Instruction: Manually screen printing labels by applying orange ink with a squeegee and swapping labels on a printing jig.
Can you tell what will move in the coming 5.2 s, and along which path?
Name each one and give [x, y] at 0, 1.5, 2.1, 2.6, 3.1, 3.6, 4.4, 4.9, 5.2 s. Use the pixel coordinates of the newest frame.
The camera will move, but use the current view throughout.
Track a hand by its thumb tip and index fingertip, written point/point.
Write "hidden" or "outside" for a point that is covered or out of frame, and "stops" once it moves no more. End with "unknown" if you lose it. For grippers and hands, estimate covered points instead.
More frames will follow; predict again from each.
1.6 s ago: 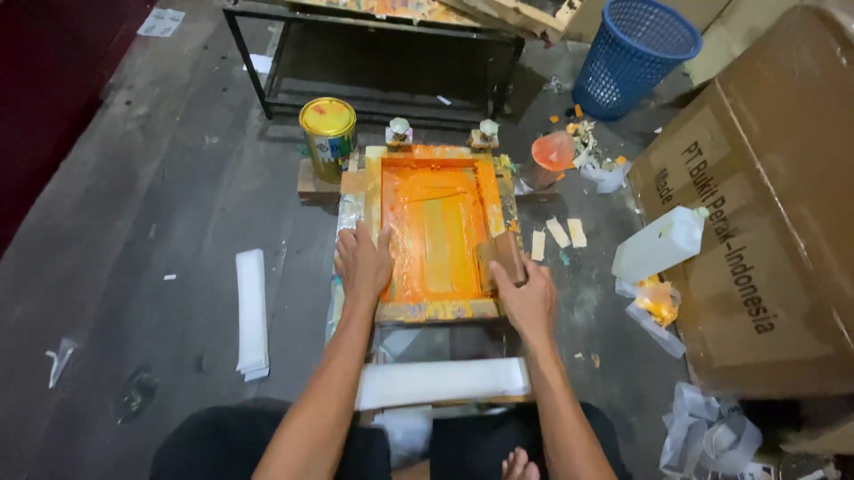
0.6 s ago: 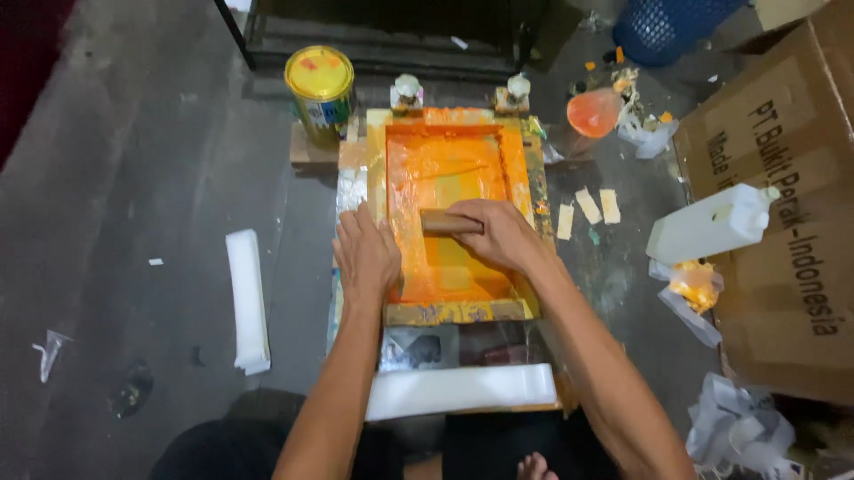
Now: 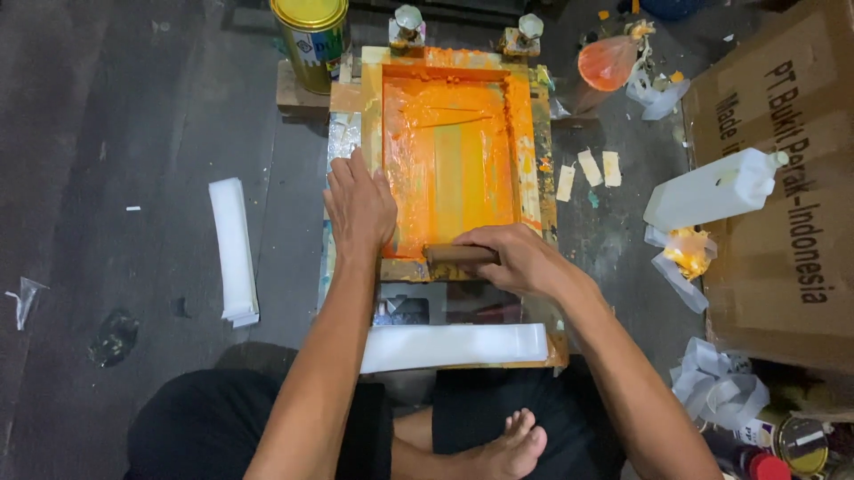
wooden squeegee: [460, 255] [460, 243] [454, 156] [457, 244] [460, 246] [453, 144] [458, 240] [453, 148] [452, 191]
wooden printing screen with orange ink: [448, 163] [446, 162] [451, 174] [445, 161] [446, 161] [451, 172] [444, 155] [451, 180] [446, 160]
right hand: [484, 270]/[454, 250] [478, 256]/[457, 248] [468, 166]/[447, 149] [477, 255]/[449, 239] [483, 260]/[452, 248] [470, 154]/[447, 138] [482, 253]/[450, 242] [470, 157]/[446, 141] [472, 202]/[449, 183]

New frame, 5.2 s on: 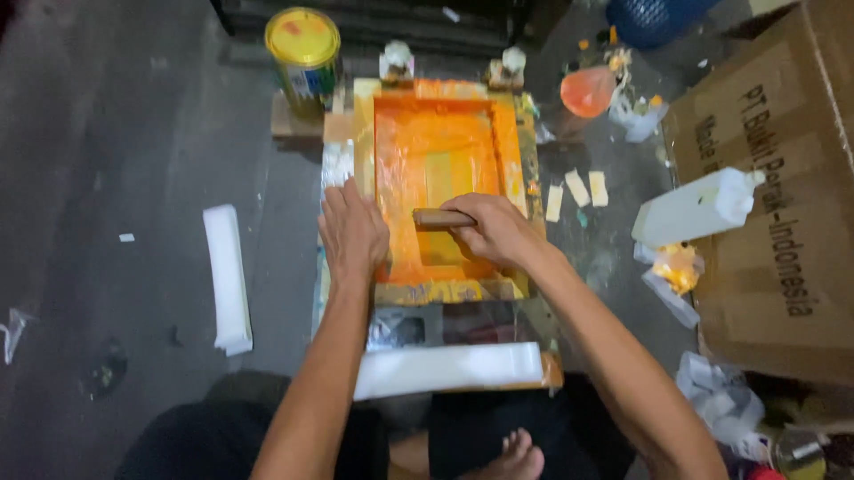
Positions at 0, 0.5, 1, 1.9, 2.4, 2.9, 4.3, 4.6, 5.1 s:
wooden squeegee: [444, 219] [452, 268] [443, 168] [455, 269] [448, 168] [452, 262] [450, 266] [448, 267] [445, 171]
right hand: [465, 229]/[442, 211] [472, 281]/[443, 269] [461, 175]/[441, 162] [477, 280]/[448, 271] [461, 175]/[439, 165] [475, 266]/[447, 261] [471, 274]/[441, 262] [465, 276]/[448, 276] [463, 180]/[436, 164]

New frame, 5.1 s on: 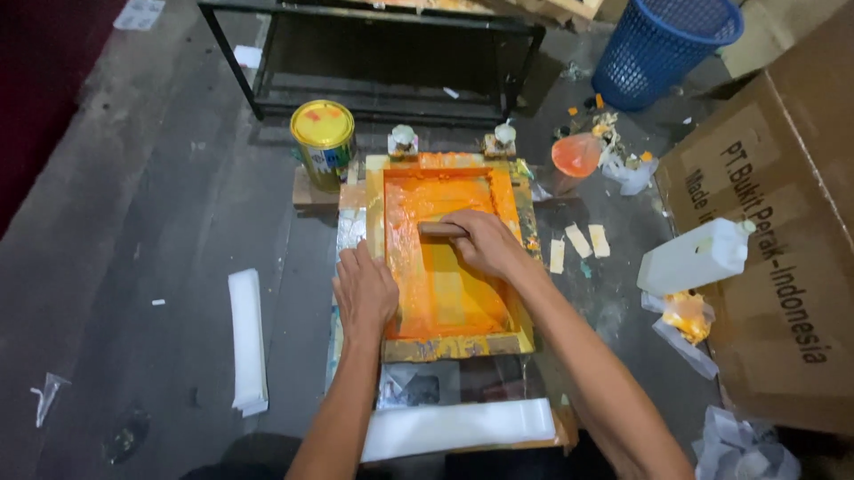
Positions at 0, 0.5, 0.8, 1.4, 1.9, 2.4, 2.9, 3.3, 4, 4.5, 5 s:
wooden squeegee: [444, 229] [451, 326] [451, 321] [443, 245] [450, 322] [446, 267] [444, 277] [452, 322] [443, 239] [447, 322] [447, 285]
right hand: [461, 237]/[436, 224] [471, 332]/[446, 325] [469, 329]/[444, 324] [458, 251]/[437, 241] [468, 329]/[442, 319] [464, 275]/[440, 262] [464, 283]/[439, 272] [471, 328]/[446, 321] [458, 247]/[438, 234] [465, 327]/[440, 317] [462, 294]/[436, 280]

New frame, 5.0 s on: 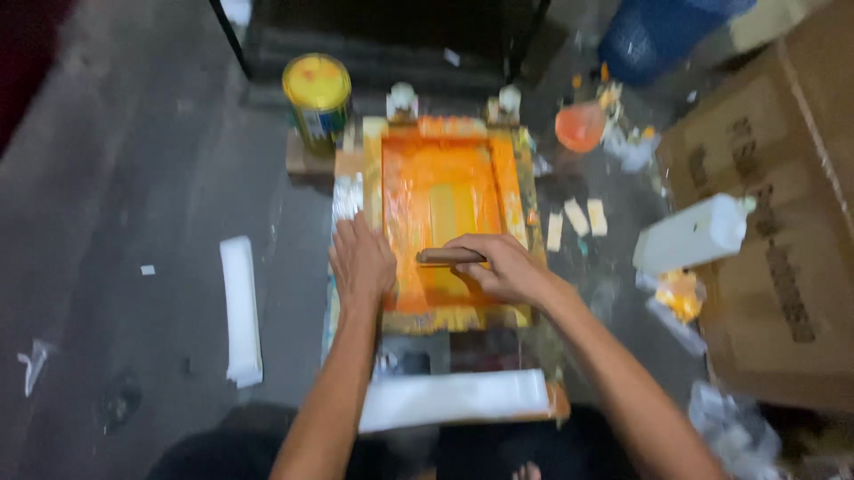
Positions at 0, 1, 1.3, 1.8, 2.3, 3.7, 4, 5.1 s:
wooden squeegee: [451, 256] [453, 282] [453, 269] [448, 227] [451, 282] [521, 247] stops
wooden printing screen with orange ink: [443, 221] [443, 215] [442, 215] [445, 221] [443, 213] [451, 206] [449, 219] [453, 177]
left hand: [378, 231]/[365, 216] [375, 225]/[363, 209] [377, 226]/[364, 211] [377, 227]/[366, 215] [374, 224]/[362, 208] [381, 269]/[367, 254] [395, 338]/[370, 297] [381, 238]/[346, 216]
right hand: [467, 266]/[440, 252] [473, 289]/[444, 276] [469, 278]/[441, 268] [466, 235]/[441, 221] [474, 290]/[441, 275] [526, 316]/[559, 291] [537, 338]/[557, 312] [451, 361]/[454, 345]

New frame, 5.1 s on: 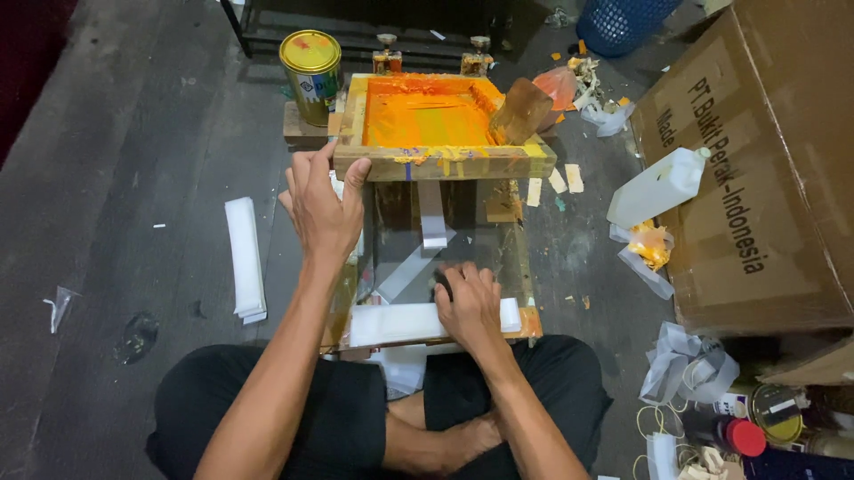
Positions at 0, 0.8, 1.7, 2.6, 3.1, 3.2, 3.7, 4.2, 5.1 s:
wooden printing screen with orange ink: [435, 123] [437, 122] [432, 168] [428, 152] stops
translucent white label strip: [432, 215] [422, 226] [469, 257] [219, 226] [202, 184] [206, 190] [254, 230] [246, 231] hidden
left hand: [368, 156]/[338, 143] [368, 155]/[338, 143] [382, 260]/[353, 230] [222, 213]/[203, 193] [207, 188]/[211, 191] [216, 197]/[221, 198] [246, 238]/[244, 238] [250, 252]/[245, 241] [238, 209]/[239, 201]
right hand: [435, 286]/[439, 274] [428, 277]/[433, 269] [525, 258]/[527, 242] [225, 275]/[217, 258] [226, 248]/[244, 237] [225, 237]/[238, 231] [266, 251]/[268, 253] [261, 258]/[266, 249] [298, 226]/[294, 217]

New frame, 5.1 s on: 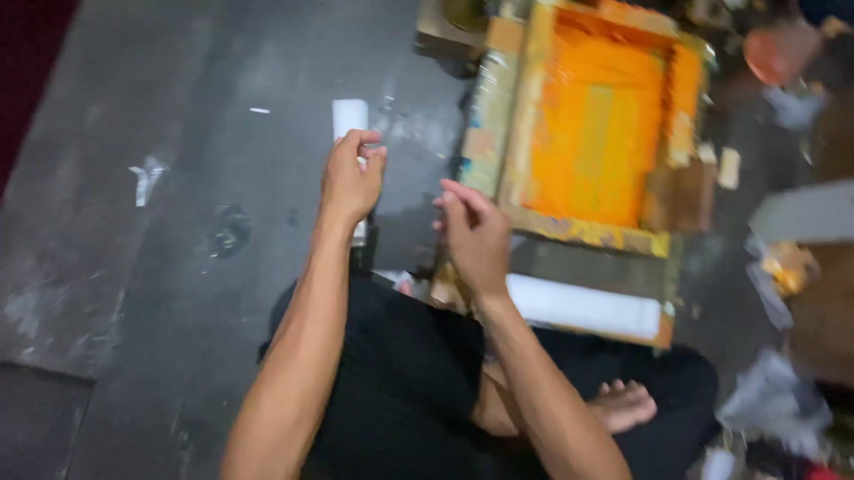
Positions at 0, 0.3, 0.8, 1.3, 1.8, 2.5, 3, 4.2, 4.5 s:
wooden printing screen with orange ink: [600, 127] [600, 127] [600, 127] [600, 127] [603, 145] [669, 111] [674, 107] stops
translucent white label strip: hidden hidden [573, 335] [585, 319] [614, 338] [598, 229] [595, 219] stops
left hand: [376, 153]/[376, 140] [513, 301]/[514, 272] [530, 309]/[531, 302] [553, 272]/[568, 252] [515, 255]/[507, 218] [609, 164]/[579, 134] [610, 159]/[579, 131] stops
right hand: [448, 199]/[443, 185] [618, 308]/[617, 291] [596, 339]/[610, 319] [620, 352]/[626, 331] [654, 371]/[641, 355] [600, 310]/[589, 286] [588, 285]/[579, 261] [595, 272]/[591, 257] [591, 271]/[591, 255]

